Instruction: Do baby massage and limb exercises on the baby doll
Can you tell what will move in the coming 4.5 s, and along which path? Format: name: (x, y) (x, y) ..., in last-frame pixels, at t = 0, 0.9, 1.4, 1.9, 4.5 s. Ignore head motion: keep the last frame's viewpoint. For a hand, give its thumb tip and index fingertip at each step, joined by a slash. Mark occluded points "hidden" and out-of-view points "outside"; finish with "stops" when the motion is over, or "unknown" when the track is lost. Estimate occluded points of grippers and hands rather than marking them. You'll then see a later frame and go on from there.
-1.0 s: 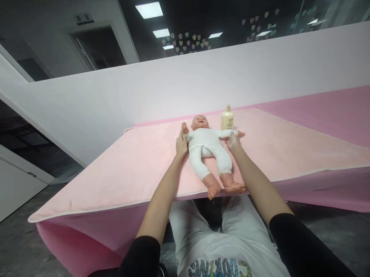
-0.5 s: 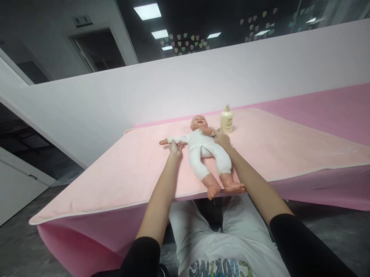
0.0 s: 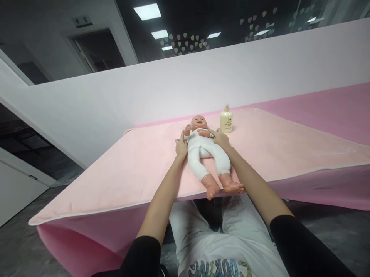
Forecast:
left hand: (186, 138)/(183, 131) (188, 138)/(183, 131) (172, 142)/(173, 140) (187, 137)/(183, 132) (190, 138)/(190, 132)
right hand: (215, 136)/(208, 130) (227, 131)/(227, 131) (226, 131)/(225, 128) (214, 137)/(208, 131) (217, 137)/(211, 131)

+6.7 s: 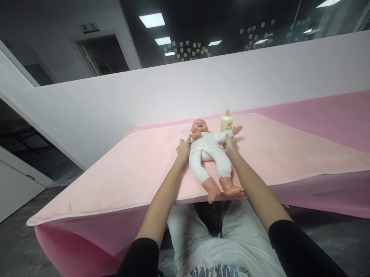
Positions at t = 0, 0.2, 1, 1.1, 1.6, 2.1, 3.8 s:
right hand: (225, 136)/(226, 134) (227, 137)/(228, 136) (216, 139)/(212, 136) (215, 139)/(211, 136) (227, 136)/(225, 135) (218, 137)/(214, 132) (217, 140)/(213, 132)

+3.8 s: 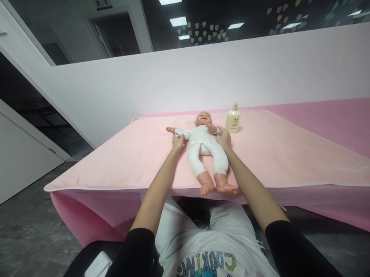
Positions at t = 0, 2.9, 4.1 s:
left hand: (185, 134)/(180, 131) (168, 132)/(171, 134) (166, 131)/(168, 132)
right hand: (220, 135)/(217, 126) (242, 126)/(237, 132) (245, 128)/(238, 131)

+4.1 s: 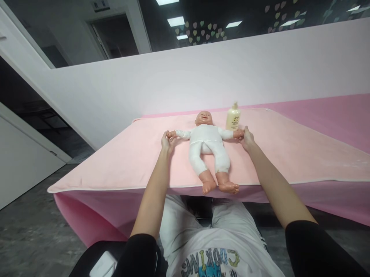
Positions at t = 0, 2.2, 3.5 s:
right hand: (245, 126)/(238, 130) (245, 124)/(243, 128) (248, 125)/(246, 130)

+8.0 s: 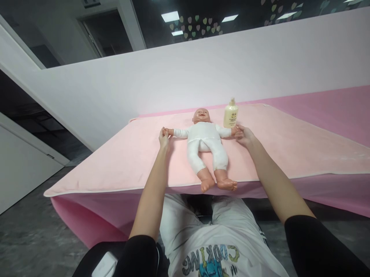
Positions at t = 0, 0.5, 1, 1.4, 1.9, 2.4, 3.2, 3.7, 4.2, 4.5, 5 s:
left hand: (167, 130)/(164, 126) (170, 132)/(165, 127) (173, 136)/(169, 132) (175, 137)/(171, 135) (175, 137)/(171, 135) unknown

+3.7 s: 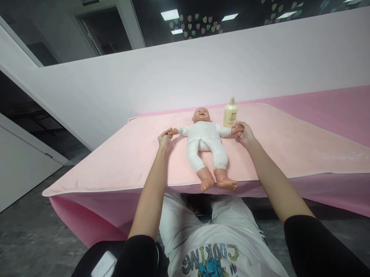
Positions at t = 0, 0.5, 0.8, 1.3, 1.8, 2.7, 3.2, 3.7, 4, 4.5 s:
left hand: (172, 137)/(172, 130) (169, 134)/(170, 130) (170, 132)/(170, 130) (170, 131)/(168, 129) (169, 131)/(167, 129) (165, 135)/(166, 133) stops
right hand: (237, 123)/(235, 124) (238, 123)/(235, 124) (238, 123)/(235, 125) (238, 124)/(236, 125) (238, 124)/(237, 125) (257, 132)/(257, 130) (257, 132)/(258, 129) (253, 131)/(254, 128) stops

